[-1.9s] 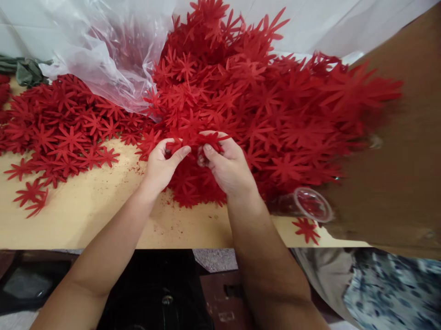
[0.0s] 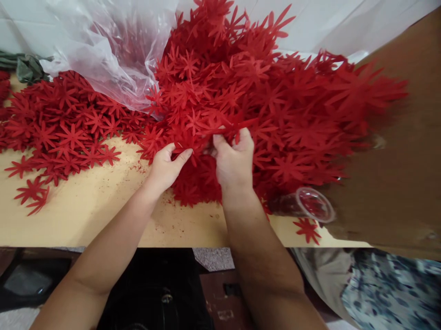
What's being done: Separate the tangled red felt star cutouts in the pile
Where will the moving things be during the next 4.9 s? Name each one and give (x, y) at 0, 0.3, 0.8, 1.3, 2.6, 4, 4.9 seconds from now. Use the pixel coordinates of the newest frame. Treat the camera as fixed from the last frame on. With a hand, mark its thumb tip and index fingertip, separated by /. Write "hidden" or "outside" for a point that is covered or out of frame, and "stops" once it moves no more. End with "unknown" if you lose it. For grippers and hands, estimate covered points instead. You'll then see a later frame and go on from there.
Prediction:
stack of red felt star cutouts: (196, 139) (194, 137) (195, 143) (194, 140) (200, 139) (224, 123) (246, 82)
left hand: (192, 148)/(191, 145) (189, 143)/(183, 158) (188, 147)/(184, 155) (189, 150)/(191, 148) (190, 145)/(182, 159) (171, 155)/(181, 132) (142, 123)/(155, 117)
right hand: (212, 132)/(217, 122) (212, 130)/(210, 126) (192, 143)/(195, 139) (189, 145)/(196, 136) (208, 127)/(205, 137) (210, 123)/(215, 108) (236, 100)/(243, 77)

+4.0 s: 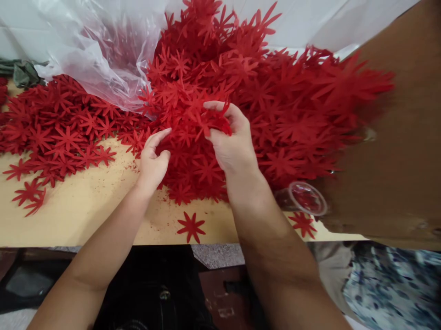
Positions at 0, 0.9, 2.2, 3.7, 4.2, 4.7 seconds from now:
stack of red felt star cutouts: (212, 121) (234, 81) hidden hidden hidden hidden
stack of red felt star cutouts: hidden hidden (98, 114) (197, 155) (183, 152) (190, 154)
single red felt star cutout: (191, 226) (191, 226) (194, 203) (187, 213) stops
left hand: (164, 155)/(173, 131) (135, 124)/(147, 118) (94, 111)/(102, 102) (187, 138)/(208, 116) (183, 115)/(196, 93) (196, 127)/(217, 97)
right hand: (200, 122)/(203, 107) (225, 98)/(231, 76) (188, 186)/(185, 177) (216, 122)/(184, 104) (200, 127)/(186, 92) (203, 149)/(201, 94)

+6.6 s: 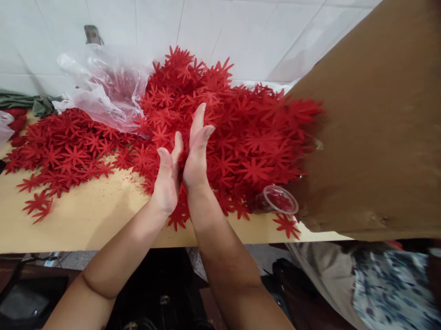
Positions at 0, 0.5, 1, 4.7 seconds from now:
stack of red felt star cutouts: (183, 165) (176, 171) (190, 178) (191, 127)
left hand: (155, 142)/(188, 126) (176, 132)/(188, 123) (200, 126)/(184, 107) (216, 121)/(196, 103)

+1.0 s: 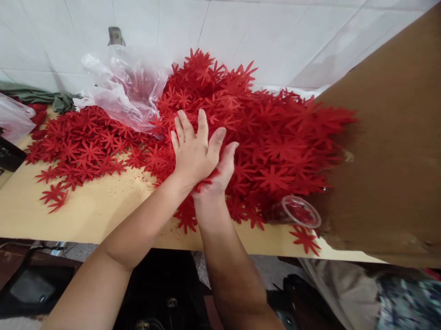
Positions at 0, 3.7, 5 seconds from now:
stack of red felt star cutouts: (205, 180) (209, 128) (184, 123)
left hand: (221, 128)/(204, 108) (238, 124)/(216, 104) (186, 124)/(180, 124)
right hand: (228, 137)/(191, 114) (238, 96)/(194, 95) (190, 126)/(196, 122)

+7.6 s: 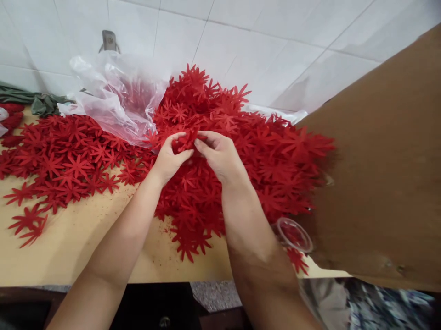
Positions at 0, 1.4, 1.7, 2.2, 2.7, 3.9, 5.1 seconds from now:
stack of red felt star cutouts: (187, 139) (188, 140) (183, 141) (184, 141) (184, 141) (194, 139) (199, 142)
left hand: (192, 151)/(185, 137) (185, 141)/(181, 137) (179, 137)/(173, 139) (177, 137)/(170, 140) (179, 135)/(171, 138) (190, 140)/(185, 140) (191, 150)/(192, 141)
right hand: (190, 140)/(189, 136) (195, 138)/(196, 148) (192, 143)/(196, 142) (200, 143)/(206, 129) (220, 135)/(230, 122) (203, 137)/(204, 144) (244, 121)/(234, 139)

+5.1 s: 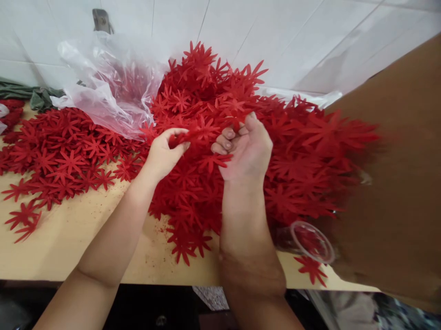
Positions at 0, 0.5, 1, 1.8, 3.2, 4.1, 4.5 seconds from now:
left hand: (189, 144)/(189, 133) (202, 147)/(202, 141) (194, 130)/(194, 142) (196, 140)/(190, 138) (197, 138)/(192, 138) (186, 129)/(179, 134) (198, 132)/(183, 147)
right hand: (252, 108)/(239, 130) (231, 118)/(225, 120) (199, 130)/(197, 138) (206, 127)/(199, 143) (195, 135)/(199, 130) (211, 127)/(209, 133) (198, 132)/(202, 144)

